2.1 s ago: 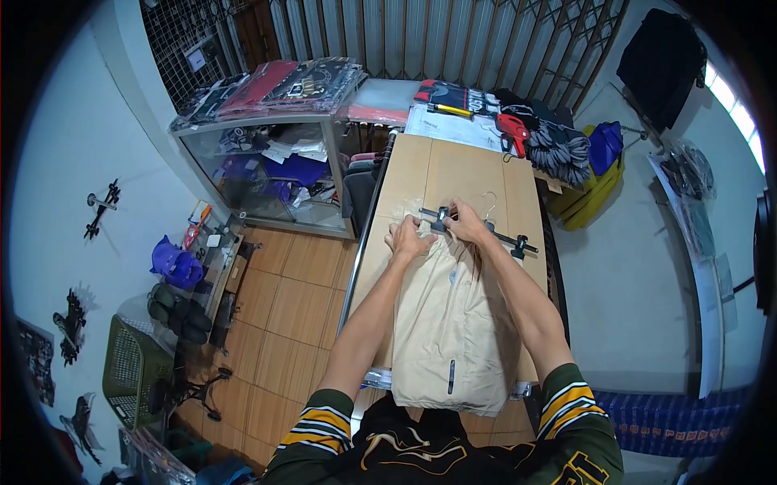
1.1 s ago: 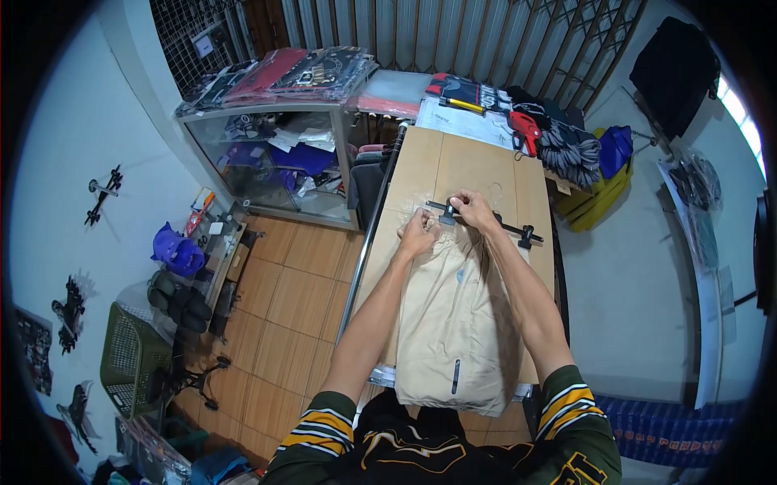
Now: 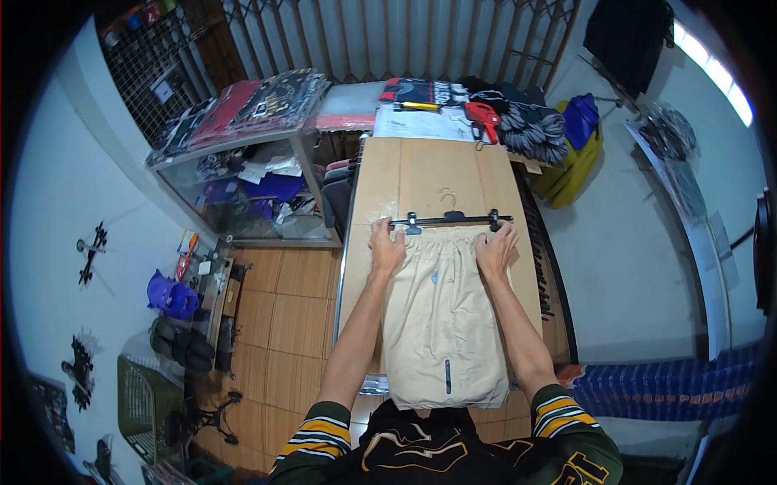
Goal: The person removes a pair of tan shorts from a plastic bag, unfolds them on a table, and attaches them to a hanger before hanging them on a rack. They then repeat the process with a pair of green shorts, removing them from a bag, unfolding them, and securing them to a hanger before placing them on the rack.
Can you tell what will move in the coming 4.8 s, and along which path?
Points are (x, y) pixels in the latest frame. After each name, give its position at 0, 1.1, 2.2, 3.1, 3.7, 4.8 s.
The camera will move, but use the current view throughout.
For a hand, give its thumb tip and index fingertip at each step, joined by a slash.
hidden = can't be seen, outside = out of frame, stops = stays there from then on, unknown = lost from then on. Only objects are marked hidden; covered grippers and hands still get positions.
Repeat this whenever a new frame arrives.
tan shorts: (444, 320) (457, 313) (453, 317) (462, 321) (529, 393) outside
black clip hanger: (452, 218) (458, 219) (450, 222) (461, 229) (570, 361) hidden
left hand: (400, 232)/(389, 217) (508, 203)/(492, 207) (506, 194)/(487, 207) (422, 250)/(397, 234) (527, 359)/(524, 353) outside
right hand: (485, 232)/(502, 222) (490, 238)/(497, 233) (497, 228)/(496, 225) (505, 241)/(504, 235) (589, 391)/(589, 383) unknown

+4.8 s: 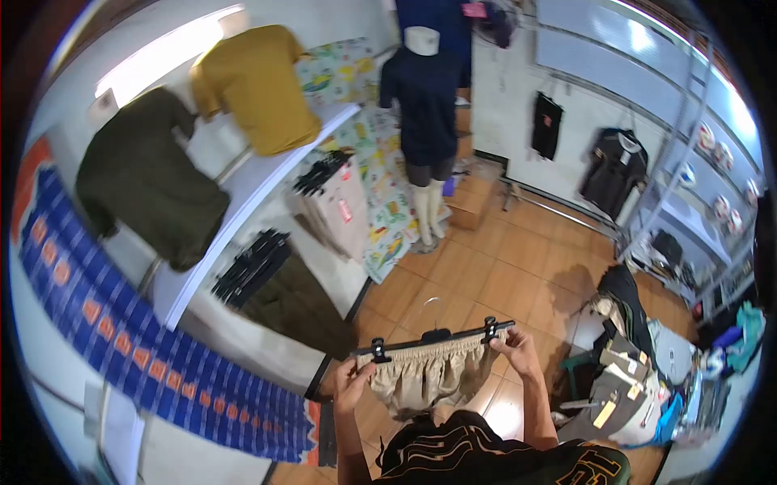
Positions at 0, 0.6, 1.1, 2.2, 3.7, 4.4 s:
tan shorts: (433, 378) (510, 279) (523, 220) (538, 152) (544, 132) (544, 129)
black clip hanger: (436, 336) (527, 240) (535, 189) (546, 132) (549, 114) (550, 111)
left hand: (374, 364)/(373, 361) (486, 220)/(487, 219) (505, 170)/(504, 170) (529, 109)/(528, 112) (533, 96)/(532, 100) (531, 98)/(526, 94)
right hand: (492, 341)/(493, 334) (568, 249)/(571, 246) (572, 184)/(573, 181) (568, 127)/(570, 127) (563, 107)/(565, 107) (567, 104)/(570, 103)

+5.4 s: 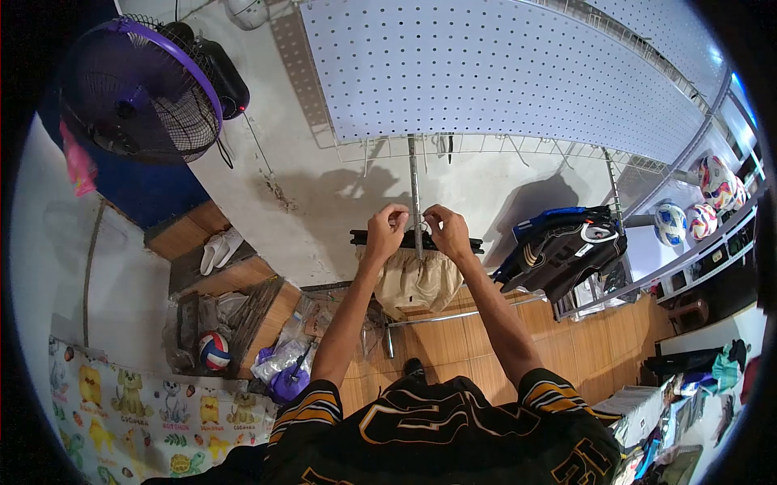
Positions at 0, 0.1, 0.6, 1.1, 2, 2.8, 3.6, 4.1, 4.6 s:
left hand: (405, 213)/(405, 211) (405, 218)/(406, 214) (405, 227)/(399, 215) (412, 339)/(408, 339) outside/(533, 481) outside outside outside unknown
right hand: (429, 217)/(427, 214) (429, 217)/(427, 214) (433, 227)/(437, 217) (476, 330)/(478, 324) outside outside outside outside outside

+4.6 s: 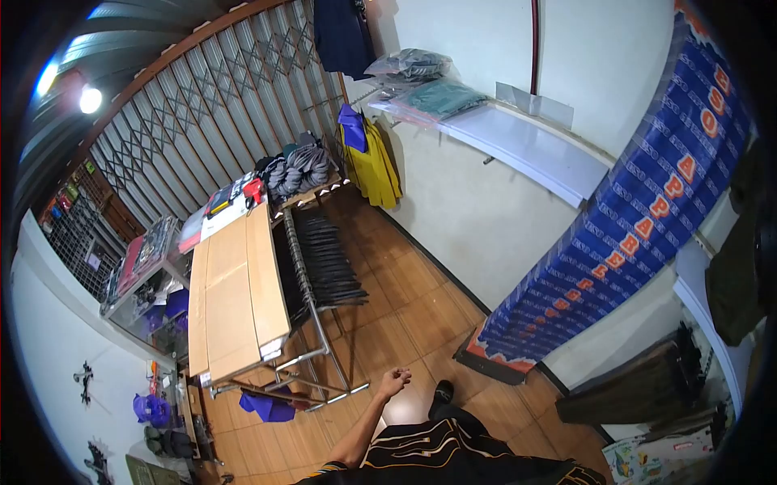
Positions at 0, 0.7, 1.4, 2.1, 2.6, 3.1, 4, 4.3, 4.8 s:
green shorts: (438, 98) (438, 98) (444, 101) (440, 137) (446, 235) (379, 288) (242, 353) (236, 334) (234, 310)
clear plastic zip bag: (433, 102) (433, 102) (439, 106) (438, 143) (442, 245) (383, 294) (248, 360) (241, 340) (238, 317)
left hand: (409, 371)/(408, 372) (419, 193)/(419, 193) (423, 106)/(421, 105) (411, 158)/(414, 152) (422, 240)/(432, 239) (349, 290)/(345, 281) (212, 386)/(217, 375) (217, 368)/(217, 356) (219, 343)/(214, 330)
right hand: (489, 439)/(490, 440) (465, 257)/(464, 258) (446, 175)/(446, 178) (444, 139)/(445, 139) (459, 207)/(455, 202) (412, 267)/(404, 259) (265, 362)/(253, 338) (254, 342)/(248, 319) (242, 311)/(244, 301)

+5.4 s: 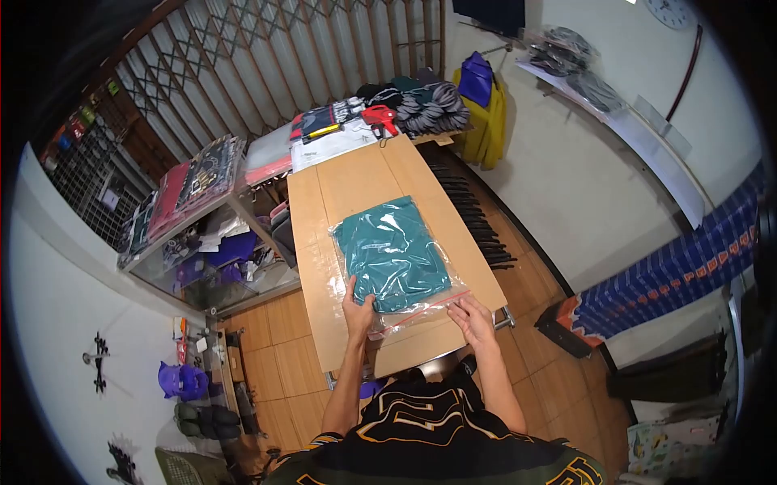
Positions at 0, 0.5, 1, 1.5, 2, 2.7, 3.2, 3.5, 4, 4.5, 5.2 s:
left hand: (372, 297)/(356, 276) (375, 299)/(359, 280) (453, 305)/(451, 293) (448, 300)/(448, 295) (455, 300)/(455, 296) (448, 294)/(446, 292) (441, 309)/(439, 299) (432, 299)/(427, 288) (420, 304)/(416, 295) (412, 326)/(408, 313) (366, 274)/(360, 260)
right hand: (462, 299)/(458, 295) (460, 296)/(456, 297) (458, 299)/(457, 299) (458, 300)/(457, 301) (460, 300)/(457, 303) (461, 302)/(462, 308) (451, 307)/(459, 304) (451, 308)/(460, 304) (445, 312)/(459, 300) stops

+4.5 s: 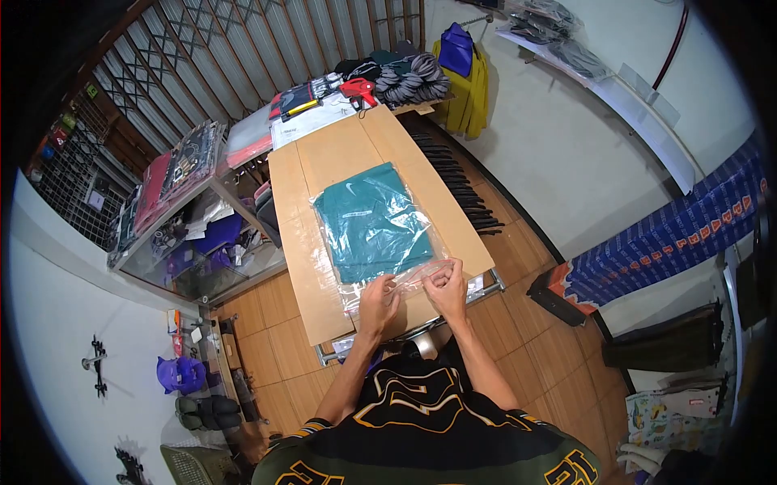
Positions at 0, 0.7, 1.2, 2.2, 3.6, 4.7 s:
green shorts: (374, 223) (372, 222) (374, 221) (371, 224) (372, 223) (385, 253)
left hand: (397, 291)/(392, 278) (345, 238)/(338, 224) (337, 224)/(337, 209) (363, 292)/(340, 276) (335, 208)/(315, 199) (313, 186)/(314, 189)
right hand: (426, 277)/(445, 262) (428, 281)/(443, 262) (426, 282)/(438, 267) (431, 273)/(435, 273) (388, 278)/(383, 267) (393, 304)/(398, 281)

